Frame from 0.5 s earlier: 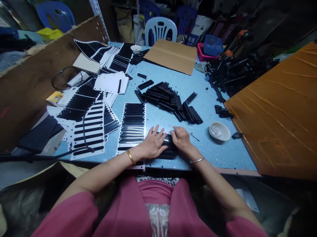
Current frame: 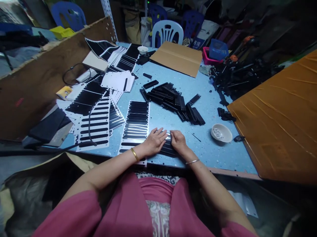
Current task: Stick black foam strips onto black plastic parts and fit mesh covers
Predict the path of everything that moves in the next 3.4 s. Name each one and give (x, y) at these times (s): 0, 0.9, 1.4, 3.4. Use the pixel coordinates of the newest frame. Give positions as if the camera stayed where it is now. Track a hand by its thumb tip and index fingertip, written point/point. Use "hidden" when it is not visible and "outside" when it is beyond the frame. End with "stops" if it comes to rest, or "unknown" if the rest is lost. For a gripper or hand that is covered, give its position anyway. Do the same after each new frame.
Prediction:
bunch of black plastic parts with foam strips: (167, 146) (162, 142) (166, 142) (165, 137)
left hand: (164, 142)/(168, 136) (156, 159)/(158, 158) (160, 147)/(158, 145) unknown
right hand: (172, 133)/(168, 133) (167, 129)/(170, 132) (159, 136)/(165, 133) (164, 139)/(168, 136)

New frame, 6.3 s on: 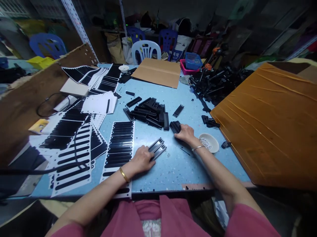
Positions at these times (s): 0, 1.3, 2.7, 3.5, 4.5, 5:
bunch of black mesh-patterned plastic parts: (158, 149) (161, 151) (157, 152) (157, 153) (155, 158) (156, 160)
left hand: (154, 161)/(151, 159) (155, 143)/(157, 141) (150, 144)/(152, 136) (148, 152)/(147, 146) (150, 157)/(150, 144) (146, 172)/(142, 167)
right hand: (176, 134)/(181, 128) (173, 140)/(174, 138) (173, 153)/(174, 151) (171, 152)/(171, 148) (171, 145)/(168, 143) (162, 165)/(167, 161)

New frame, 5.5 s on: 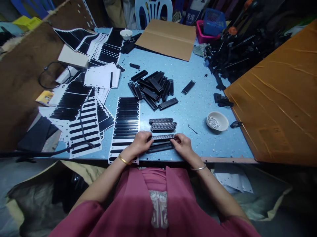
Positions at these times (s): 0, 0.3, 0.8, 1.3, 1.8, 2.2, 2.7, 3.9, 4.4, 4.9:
left hand: (152, 140)/(151, 139) (154, 139)/(151, 137) (150, 151)/(149, 151) (152, 146)/(151, 143) (150, 126)/(147, 117) (154, 125)/(157, 124) (154, 126)/(157, 123) (146, 128)/(148, 120) (150, 131)/(151, 123) (148, 133)/(146, 123)
right hand: (172, 138)/(173, 137) (170, 144)/(173, 140) (171, 148)/(173, 148) (172, 145)/(174, 143) (187, 120)/(180, 119) (181, 120)/(173, 122) (182, 118)/(175, 121) (194, 127)/(185, 126) (185, 128)/(179, 126) (201, 124)/(199, 121)

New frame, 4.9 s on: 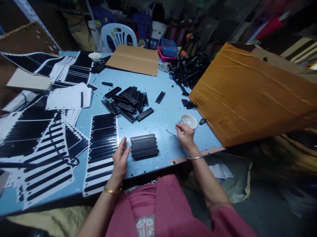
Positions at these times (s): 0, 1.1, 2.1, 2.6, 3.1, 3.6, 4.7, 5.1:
pinch of small silver pieces: hidden hidden (187, 123) (168, 132) (143, 143) stops
left hand: (129, 147)/(125, 137) (119, 155)/(115, 145) (121, 153)/(117, 144) (135, 152)/(138, 142) (135, 151)/(138, 145) (140, 144)/(144, 142) (131, 147)/(138, 140) (132, 147)/(140, 140)

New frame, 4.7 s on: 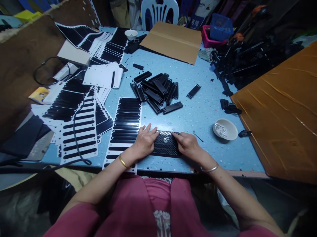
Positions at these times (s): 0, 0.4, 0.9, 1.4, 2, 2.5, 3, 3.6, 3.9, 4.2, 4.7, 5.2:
left hand: (152, 139)/(160, 134) (152, 140)/(162, 134) (151, 140)/(162, 134) (151, 140)/(162, 133) (144, 139)/(155, 132) (145, 137)/(154, 133) unknown
right hand: (179, 139)/(172, 135) (181, 140)/(173, 134) (186, 140)/(178, 136) (186, 139)/(177, 139) (187, 141)/(176, 136) (186, 140)/(176, 136) (185, 139)/(176, 137) (181, 137)/(176, 137) (179, 137)/(177, 135) (180, 136)/(177, 136) (177, 136)/(179, 135) (178, 132)/(178, 135)

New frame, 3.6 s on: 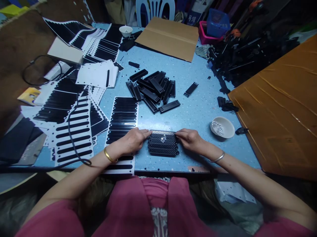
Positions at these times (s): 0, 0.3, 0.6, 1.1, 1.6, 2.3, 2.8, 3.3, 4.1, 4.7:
left hand: (143, 138)/(153, 135) (143, 138)/(153, 136) (144, 138)/(153, 136) (144, 138)/(154, 135) (144, 138)/(154, 134) (145, 138)/(153, 135) (145, 138)/(154, 134) (145, 138)/(154, 134) (148, 135)/(153, 135) (149, 132)/(152, 130)
right hand: (178, 136)/(173, 137) (177, 136)/(174, 134) (177, 135)/(174, 135) (175, 136)/(176, 134) (175, 132)/(176, 134) (176, 133)/(173, 136) (176, 133)/(176, 134) (174, 134)/(177, 135) (168, 132)/(166, 133) (166, 135)/(164, 136)

